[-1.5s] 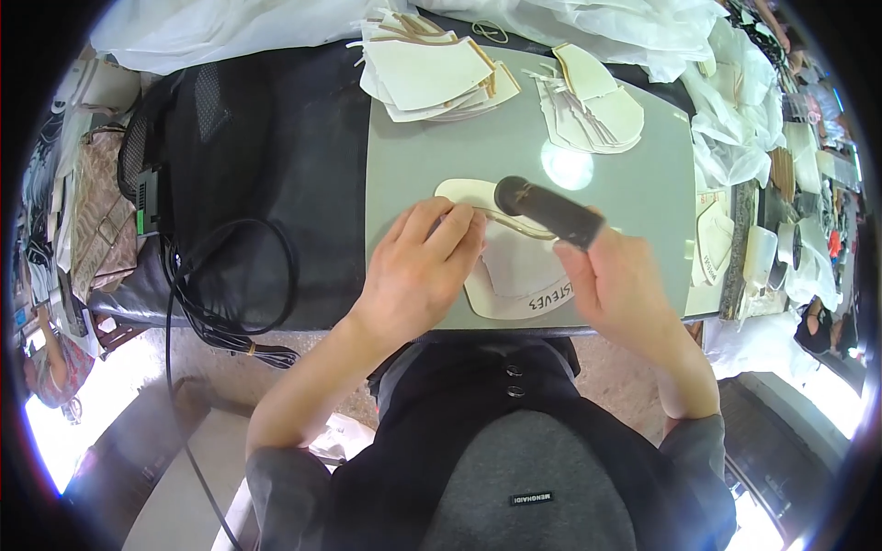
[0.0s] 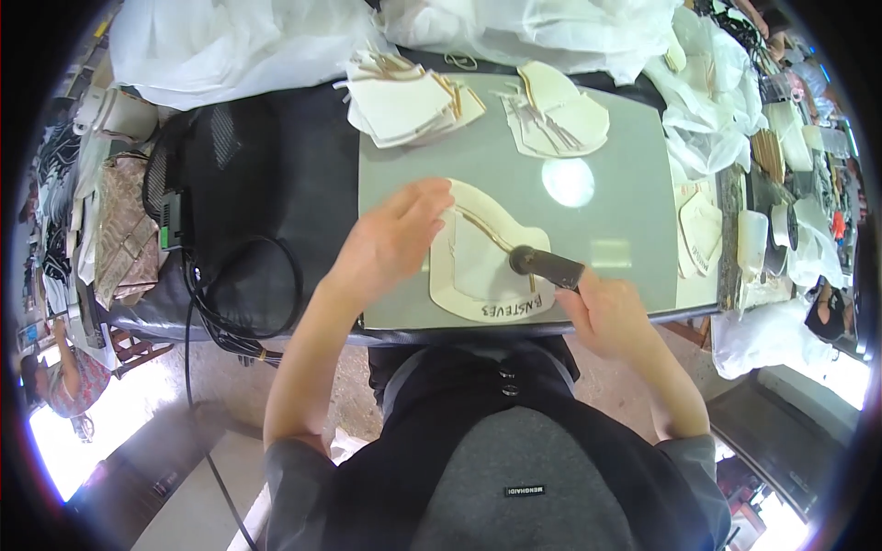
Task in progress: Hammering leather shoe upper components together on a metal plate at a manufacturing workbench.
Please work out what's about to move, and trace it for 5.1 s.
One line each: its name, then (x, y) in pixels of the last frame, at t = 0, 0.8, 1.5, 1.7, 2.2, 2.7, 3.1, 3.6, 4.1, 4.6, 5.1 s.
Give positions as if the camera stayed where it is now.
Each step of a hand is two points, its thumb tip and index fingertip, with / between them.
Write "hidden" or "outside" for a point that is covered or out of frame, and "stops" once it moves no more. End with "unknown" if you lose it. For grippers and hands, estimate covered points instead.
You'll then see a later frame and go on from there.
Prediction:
hammer with dark head and wooden handle: (557, 270) (558, 228) (561, 235) (558, 231) (545, 228) (575, 217) (574, 220) (577, 218) (576, 220) (555, 230) (552, 230)
cream template plate with black lettering: (485, 262) (485, 262) (485, 262) (485, 262) (485, 262) (485, 262) (485, 262) (485, 262) (485, 262) (496, 279) (493, 285)
white shoe upper piece: (547, 87) (547, 87) (550, 97) (553, 79) (486, 188) (486, 243) (488, 271) (490, 274) (490, 274) (490, 272) (491, 285)
left hand: (438, 224)/(447, 196) (504, 274)/(498, 259) (527, 94)/(508, 57) (543, 96)/(525, 58) (457, 186)/(466, 161) (460, 225)/(478, 202) (476, 255)/(491, 237) (473, 257)/(492, 246) (477, 261)/(492, 245) (478, 274)/(476, 229) (476, 287)/(466, 241)
right hand: (560, 290)/(579, 290) (553, 240)/(545, 263) (555, 250)/(547, 271) (546, 246)/(546, 269) (539, 240)/(531, 264) (576, 224)/(562, 256) (569, 229)/(565, 264) (568, 227)/(564, 261) (567, 229)/(562, 262) (544, 248)/(543, 267) (545, 249)/(547, 265)

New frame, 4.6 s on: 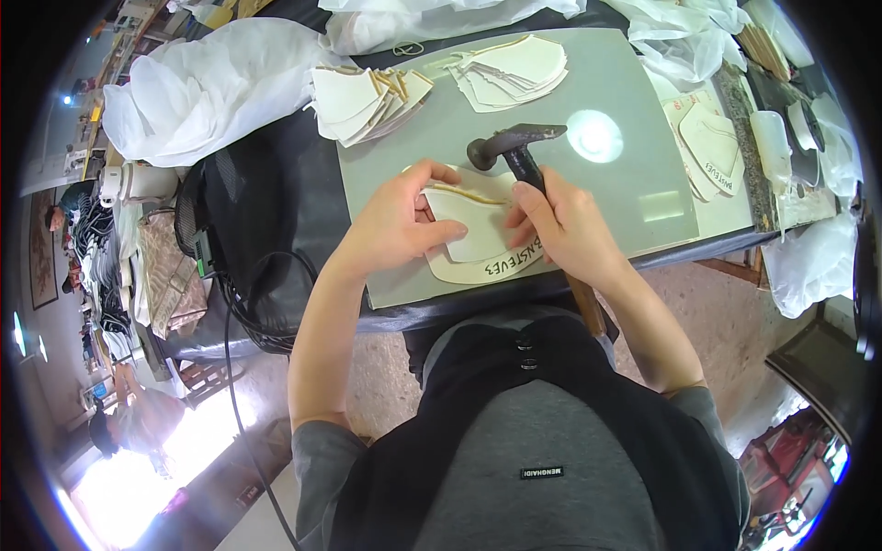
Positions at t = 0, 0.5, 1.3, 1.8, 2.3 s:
hammer with dark head and wooden handle: (525, 168) (523, 169) (567, 232) (582, 214) (564, 221)
white shoe upper piece: (473, 226) (478, 238) (501, 246) (511, 244) (509, 245)
left hand: (461, 230)/(455, 190) (466, 244)/(447, 203) (485, 227)/(493, 215) (488, 242)/(504, 227) (485, 241)/(501, 221)
right hand: (514, 187)/(528, 209) (517, 188)/(532, 206) (560, 248)/(592, 248) (575, 244)/(606, 242) (561, 246)/(596, 244)

